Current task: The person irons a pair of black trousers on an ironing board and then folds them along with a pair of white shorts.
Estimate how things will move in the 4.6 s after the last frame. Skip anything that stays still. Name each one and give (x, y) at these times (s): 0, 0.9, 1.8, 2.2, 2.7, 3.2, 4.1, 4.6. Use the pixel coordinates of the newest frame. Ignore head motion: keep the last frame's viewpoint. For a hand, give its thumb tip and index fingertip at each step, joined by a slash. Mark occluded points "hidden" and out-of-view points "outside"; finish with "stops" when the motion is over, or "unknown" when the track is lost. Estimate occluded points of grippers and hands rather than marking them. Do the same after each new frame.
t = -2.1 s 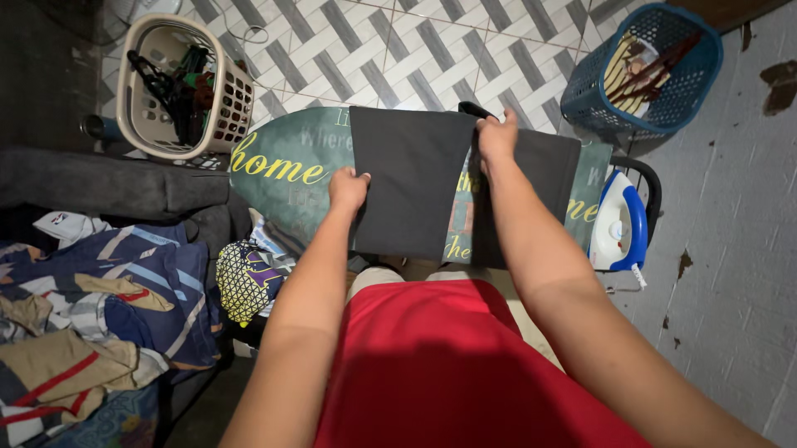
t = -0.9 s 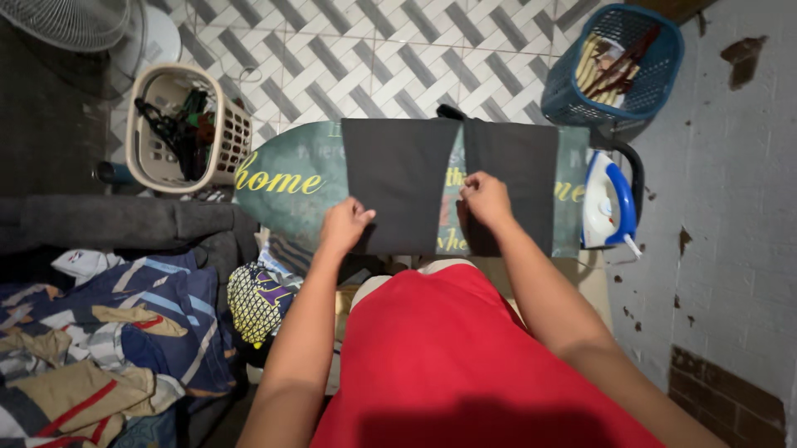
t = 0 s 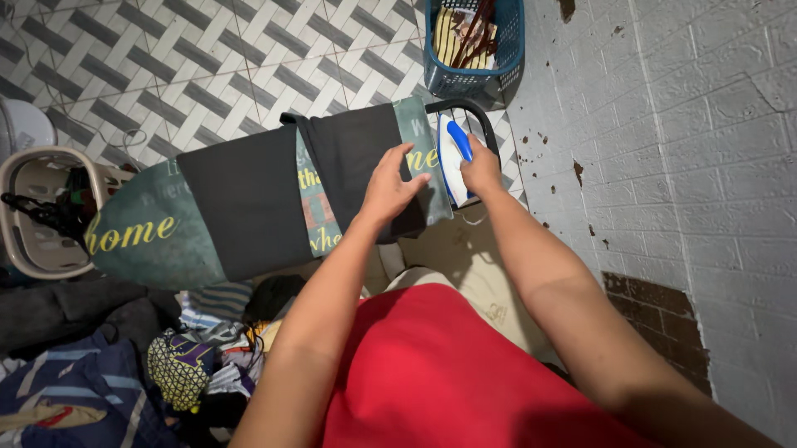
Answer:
blue and white iron: (458, 158) (334, 199) (290, 173) (283, 175) (280, 240) (251, 193) (244, 253) (190, 242)
left hand: (426, 177)/(409, 144) (256, 239)/(234, 213) (235, 258)/(195, 221) (234, 257)/(194, 220) (230, 260)/(191, 223) (209, 277)/(152, 244) (206, 283)/(154, 245) (184, 264)/(172, 246)
right hand: (464, 162)/(469, 134) (318, 204)/(333, 162) (261, 170)/(271, 133) (254, 171)/(262, 138) (248, 240)/(252, 205) (219, 192)/(218, 155) (214, 258)/(204, 229) (157, 244)/(90, 223)

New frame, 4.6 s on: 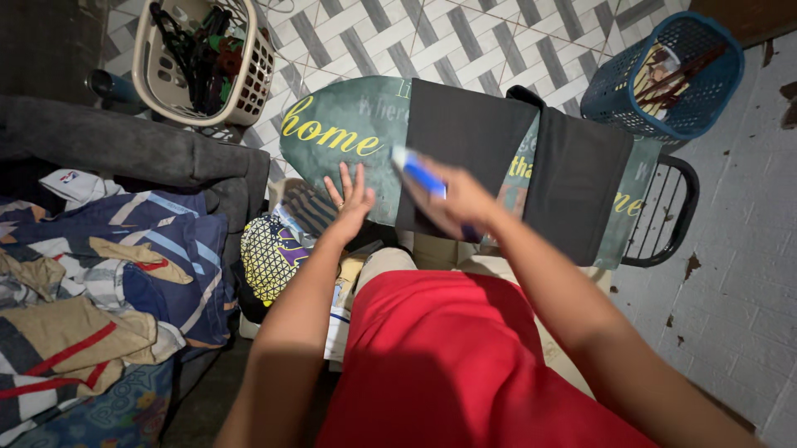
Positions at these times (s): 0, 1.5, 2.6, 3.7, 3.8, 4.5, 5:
blue and white iron: (430, 190) (505, 189) (500, 126) (444, 213) (439, 199) (436, 221) (530, 143)
left hand: (378, 195)/(362, 168) (410, 215)/(361, 159) (408, 214)/(359, 158) (400, 217)/(359, 159) (401, 216)/(360, 157) (374, 180)/(363, 160) (405, 204)/(363, 157)
right hand: (431, 189)/(412, 146) (507, 191)/(519, 157) (503, 116)/(523, 83) (442, 217)/(441, 179) (438, 205)/(438, 170) (448, 244)/(429, 208) (540, 133)/(561, 105)

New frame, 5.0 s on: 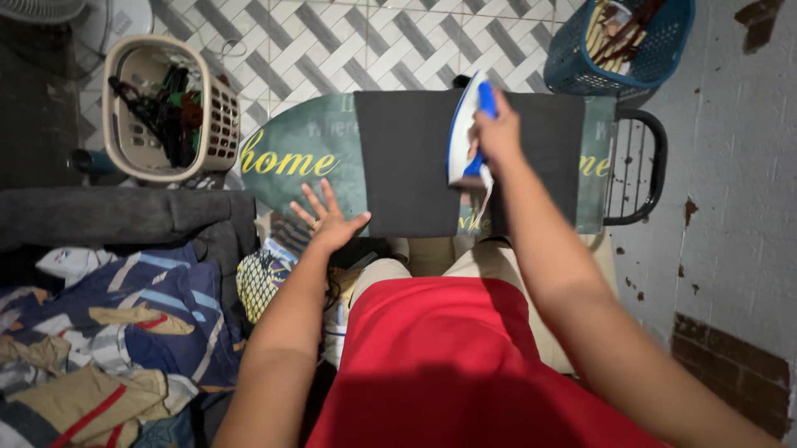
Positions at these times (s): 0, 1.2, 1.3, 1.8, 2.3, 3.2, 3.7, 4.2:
black trousers: (417, 162) (422, 162) (413, 160) (416, 156) (410, 138) (427, 163) (417, 163) (400, 163)
blue and white iron: (472, 131) (492, 212) (493, 210) (505, 215) (526, 215) (487, 204) (463, 101) (430, 159)
left hand: (369, 216)/(320, 180) (373, 126)/(365, 121) (362, 117)/(354, 113) (385, 147)/(382, 141) (450, 152)/(439, 149) (391, 202)/(372, 203) (381, 222)/(377, 226) (382, 223)/(376, 226)
right hand: (477, 119)/(493, 87) (495, 215)/(511, 182) (496, 212)/(512, 178) (508, 217)/(520, 181) (529, 221)/(540, 183) (488, 211)/(492, 170) (463, 87)/(470, 53) (435, 156)/(438, 118)

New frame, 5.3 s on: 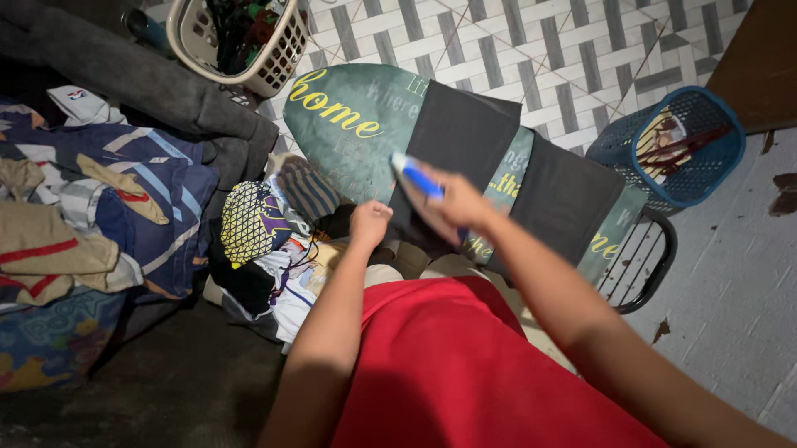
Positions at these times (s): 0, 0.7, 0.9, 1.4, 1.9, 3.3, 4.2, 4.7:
blue and white iron: (427, 195) (421, 219) (441, 219) (481, 190) (513, 122) (455, 107) (436, 136) (476, 190)
left hand: (389, 212)/(385, 213) (390, 240)/(387, 238) (388, 241)/(387, 238) (401, 207)/(380, 185) (402, 208)/(370, 146) (390, 217)/(365, 148) (374, 208)/(365, 150) (373, 199)/(368, 150)
right hand: (434, 201)/(418, 165) (433, 230)/(407, 197) (443, 230)/(435, 194) (487, 194)/(499, 162) (515, 113)/(532, 84) (451, 100)/(462, 63) (437, 139)/(435, 97) (482, 191)/(497, 161)

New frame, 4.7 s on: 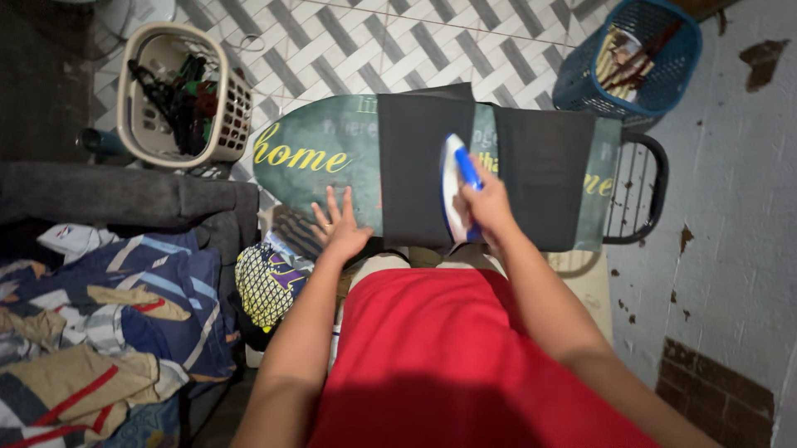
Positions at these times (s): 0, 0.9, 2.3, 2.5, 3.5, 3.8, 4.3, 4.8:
blue and white iron: (460, 189) (492, 211) (417, 218) (392, 213) (418, 242) (401, 236) (383, 224) (421, 217)
left hand: (370, 232)/(348, 190) (385, 122)/(382, 124) (365, 258)/(352, 236) (361, 256)/(349, 234) (329, 255)/(333, 228) stops
right hand: (465, 189)/(468, 156) (495, 216)/(508, 178) (424, 222)/(388, 201) (400, 217)/(370, 193) (429, 246)/(395, 224) (405, 243)/(375, 219) (391, 230)/(367, 204) (427, 222)/(403, 195)

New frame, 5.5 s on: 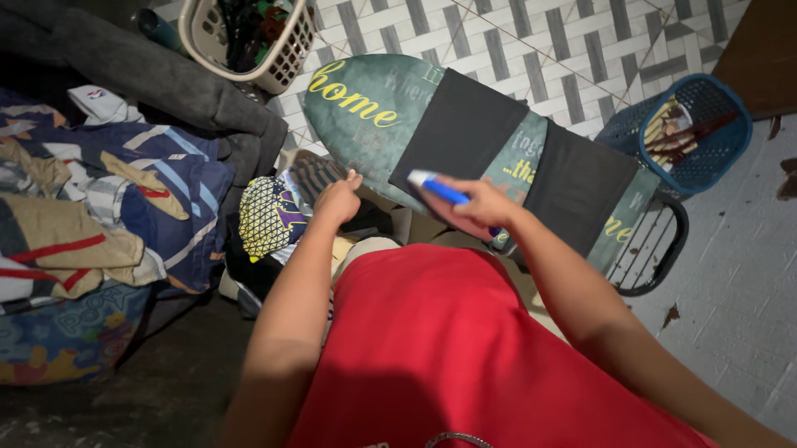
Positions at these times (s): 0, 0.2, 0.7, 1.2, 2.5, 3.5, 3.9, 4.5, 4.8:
black trousers: (461, 134) (461, 134) (461, 134) (461, 134) (461, 134) (480, 159) stops
blue and white iron: (451, 203) (492, 166) (489, 152) (461, 136) (484, 216) (624, 216) (620, 286) (682, 276) (670, 278)
left hand: (348, 198)/(361, 176) (349, 196)/(363, 173) (354, 195)/(363, 173) (353, 193)/(364, 173) (377, 179)/(371, 175) (467, 238)/(460, 237) (552, 243)/(548, 232) (569, 259)/(577, 243) (564, 257)/(572, 244)
right hand: (459, 212)/(439, 179) (497, 166)/(506, 131) (490, 150)/(500, 114) (462, 135)/(464, 96) (486, 223)/(485, 185) (629, 213)/(651, 191) (625, 286)/(641, 264) (688, 269)/(694, 261) (678, 269)/(686, 261)

